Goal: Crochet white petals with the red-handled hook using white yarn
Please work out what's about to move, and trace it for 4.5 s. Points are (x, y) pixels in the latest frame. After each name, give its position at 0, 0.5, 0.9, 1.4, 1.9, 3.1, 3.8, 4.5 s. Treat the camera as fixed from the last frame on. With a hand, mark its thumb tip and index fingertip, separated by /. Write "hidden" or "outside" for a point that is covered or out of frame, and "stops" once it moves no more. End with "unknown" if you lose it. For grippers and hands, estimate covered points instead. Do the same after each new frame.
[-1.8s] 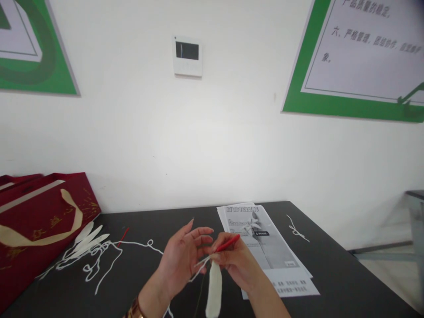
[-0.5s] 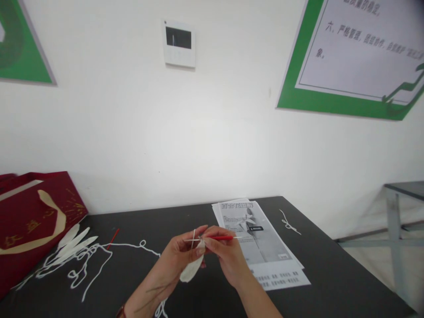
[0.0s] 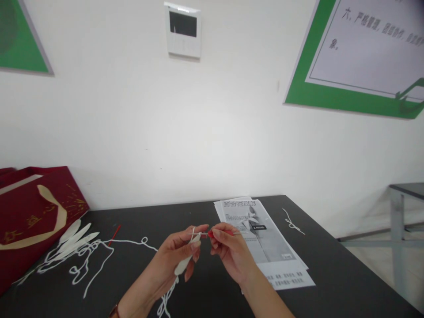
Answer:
red-handled crochet hook: (216, 234) (215, 239) (219, 236) (221, 236) (222, 235) (212, 265) (220, 244) (223, 248)
white crocheted petal with wire stem: (186, 257) (185, 271) (183, 263) (188, 261) (189, 266) (193, 273) (184, 299) (171, 310)
left hand: (201, 240)/(208, 228) (207, 249)/(205, 225) (198, 243)/(203, 229) (197, 244)/(203, 230) (201, 245)/(200, 227) (200, 246)/(197, 222) (198, 274)/(207, 240) (191, 299)/(210, 254)
right hand: (212, 232)/(213, 233) (210, 234)/(208, 236) (217, 228)/(212, 236) (220, 227)/(213, 234) (220, 227)/(213, 236) (209, 265)/(201, 252) (222, 238)/(216, 246) (224, 240)/(220, 251)

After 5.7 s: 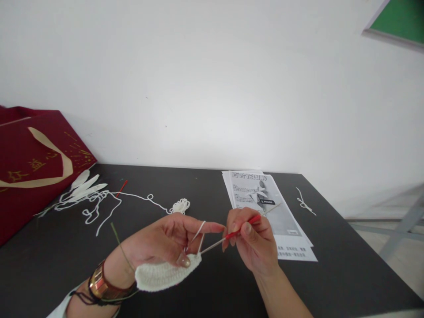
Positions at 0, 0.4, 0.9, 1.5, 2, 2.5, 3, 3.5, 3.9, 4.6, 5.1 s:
red-handled crochet hook: (241, 229) (249, 239) (226, 265) (230, 238) (214, 235) (228, 248) (251, 234) (231, 212) (229, 211) (231, 211) (232, 215)
white crocheted petal with wire stem: (167, 275) (172, 271) (185, 249) (194, 231) (193, 238) (195, 230) (178, 250) (182, 249) (186, 238) (194, 241) (196, 237)
left hand: (190, 267)/(220, 229) (193, 260)/(220, 223) (200, 225)/(207, 194) (197, 210)/(197, 185) (200, 214)/(199, 185) (201, 210)/(200, 192) (198, 235)/(212, 208) (202, 232)/(211, 206) (203, 216)/(208, 202) (209, 218)/(208, 201) (210, 214)/(203, 190)
right hand: (245, 224)/(236, 232) (241, 240)/(232, 241) (218, 262)/(209, 250) (220, 236)/(216, 227) (215, 249)/(205, 240) (223, 246)/(215, 233) (243, 234)/(234, 232) (232, 201)/(224, 209) (231, 201)/(221, 209) (230, 203)/(222, 207) (227, 209)/(221, 209)

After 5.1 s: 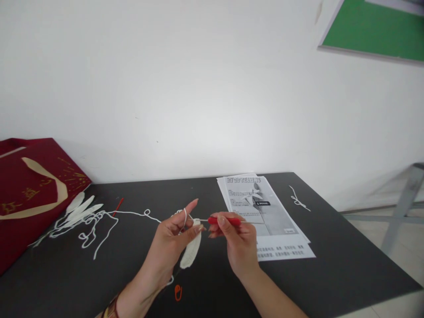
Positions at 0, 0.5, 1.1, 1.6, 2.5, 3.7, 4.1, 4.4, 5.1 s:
red-handled crochet hook: (224, 221) (223, 217) (222, 234) (225, 230) (229, 224) (232, 219) (238, 223) (237, 222) (233, 217)
white crocheted petal with wire stem: (191, 247) (190, 251) (177, 250) (169, 261) (180, 249) (183, 255) (190, 249) (192, 255) (182, 262)
left hand: (203, 223)/(197, 199) (203, 224)/(193, 198) (196, 228)/(199, 200) (192, 242)/(203, 208) (195, 228)/(186, 236) (201, 226)/(191, 193) (200, 232)/(194, 239) (203, 239)/(205, 221) (202, 234)/(190, 191)
right hand: (219, 216)/(213, 216) (221, 211)/(214, 215) (216, 235)/(211, 229) (223, 230)/(218, 228) (224, 219)/(220, 220) (228, 212)/(223, 219) (230, 213)/(229, 224) (228, 208)/(228, 224) (229, 206)/(226, 217)

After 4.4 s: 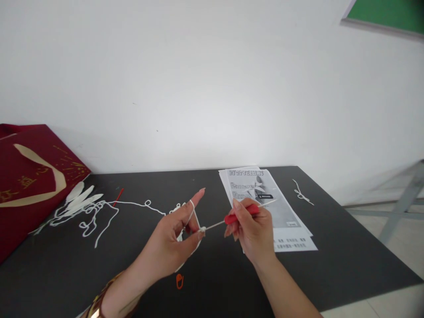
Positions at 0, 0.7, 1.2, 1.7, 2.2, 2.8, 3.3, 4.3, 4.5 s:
red-handled crochet hook: (241, 214) (237, 209) (236, 210) (242, 216) (230, 224) (233, 212) (230, 215) (243, 223) (241, 233)
white crocheted petal with wire stem: (193, 246) (183, 254) (185, 250) (191, 252) (185, 241) (184, 242) (182, 247) (180, 262) (181, 259)
left hand: (205, 231)/(208, 212) (205, 226)/(191, 182) (205, 222)/(187, 180) (207, 226)/(193, 183) (198, 212)/(173, 179) (199, 213)/(176, 176) (200, 221)/(184, 180) (207, 234)/(192, 186) (205, 228)/(189, 185)
right hand: (232, 200)/(231, 216) (233, 197)/(230, 209) (234, 199)/(231, 212) (235, 200)/(234, 218) (223, 219)/(222, 217) (230, 206)/(226, 208) (226, 214)/(220, 212) (242, 219)/(233, 225) (232, 233)/(224, 232)

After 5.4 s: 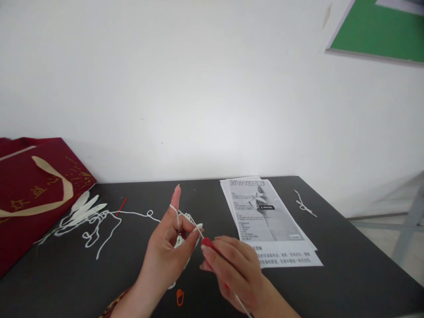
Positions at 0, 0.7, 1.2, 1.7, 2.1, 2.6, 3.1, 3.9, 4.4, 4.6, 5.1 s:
red-handled crochet hook: (216, 255) (250, 237) (228, 224) (216, 252) (234, 236) (244, 238) (238, 233) (232, 227) (244, 236) (245, 239) (240, 257)
white crocheted petal with wire stem: (190, 253) (184, 267) (194, 259) (190, 254) (180, 269) (171, 284) (173, 290) (186, 285) (184, 287) (184, 287) (189, 271)
left hand: (204, 226)/(174, 190) (210, 247)/(202, 200) (211, 233)/(194, 195) (205, 231)/(199, 202) (199, 253)/(207, 208) (190, 278)/(212, 221) (195, 286)/(214, 230) (213, 265)/(218, 224) (210, 265)/(215, 222) (210, 263)/(213, 221) (204, 250)/(209, 244)
right hand: (210, 265)/(202, 251) (247, 232)/(240, 238) (227, 216)/(221, 223) (215, 259)/(205, 247) (232, 235)/(226, 236) (246, 234)/(239, 238) (239, 222)/(235, 234) (234, 216)/(230, 229) (244, 228)/(238, 239) (245, 233)/(237, 240) (230, 261)/(221, 258)

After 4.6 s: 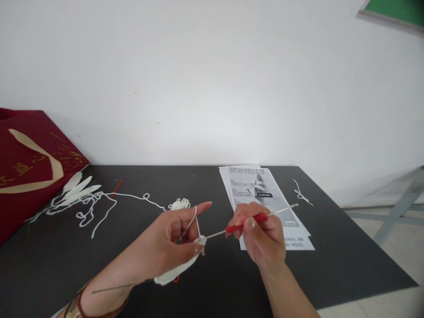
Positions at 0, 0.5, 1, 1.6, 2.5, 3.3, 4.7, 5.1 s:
red-handled crochet hook: (246, 223) (241, 241) (226, 250) (218, 242) (255, 230) (235, 212) (247, 226) (252, 231)
white crocheted petal with wire stem: (180, 268) (186, 252) (188, 247) (188, 250) (184, 257) (195, 245) (167, 272) (168, 284)
left hand: (207, 245)/(212, 206) (201, 233)/(206, 228) (205, 219)/(198, 187) (205, 222)/(198, 188) (207, 238)/(200, 241) (208, 222)/(206, 222) (188, 261)/(211, 225) (185, 283)/(216, 241)
right hand: (246, 217)/(238, 225) (230, 245)/(220, 242) (214, 253)/(207, 239) (212, 255)/(205, 247) (255, 227)/(243, 231) (234, 206)/(226, 212) (252, 225)/(243, 227) (257, 234)/(246, 237)

